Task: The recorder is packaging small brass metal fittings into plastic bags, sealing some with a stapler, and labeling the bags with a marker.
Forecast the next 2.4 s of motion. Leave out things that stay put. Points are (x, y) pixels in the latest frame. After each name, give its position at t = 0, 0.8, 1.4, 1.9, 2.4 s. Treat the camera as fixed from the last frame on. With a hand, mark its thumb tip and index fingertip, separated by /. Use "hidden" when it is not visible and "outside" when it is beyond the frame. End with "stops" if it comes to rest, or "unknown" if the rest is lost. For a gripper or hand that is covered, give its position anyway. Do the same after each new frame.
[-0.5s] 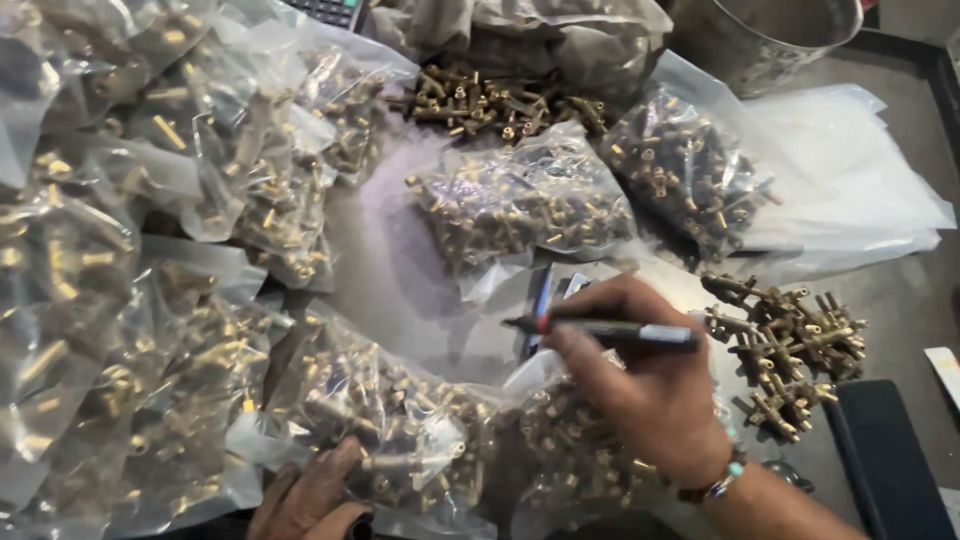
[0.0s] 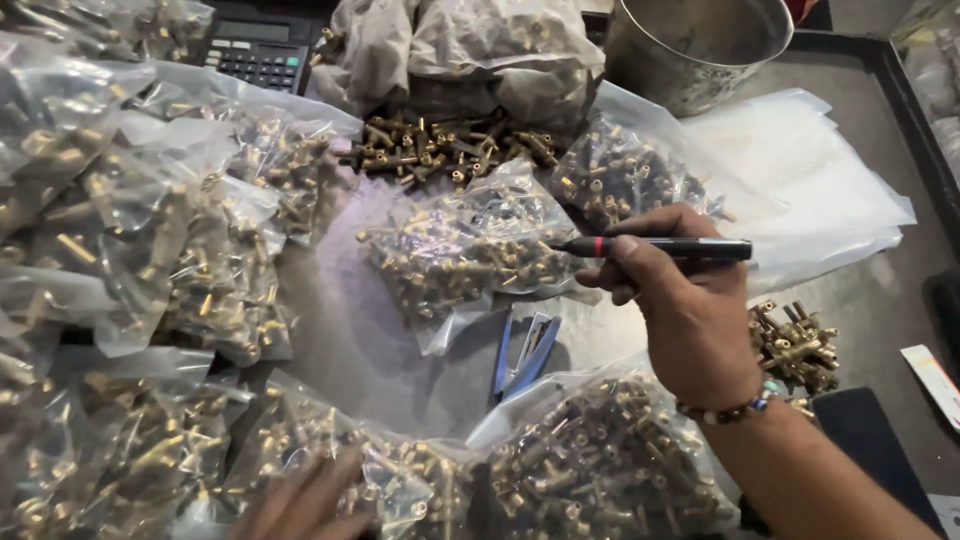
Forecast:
black marker with red band: (657, 247) (692, 188) (691, 187) (706, 173) (687, 406)
black marker cap: (388, 523) (465, 400) (469, 393) (468, 393) (564, 401)
right hand: (625, 246)/(624, 241) (654, 180)/(661, 177) (654, 181)/(662, 181) (669, 167)/(675, 166) (671, 405)/(651, 395)

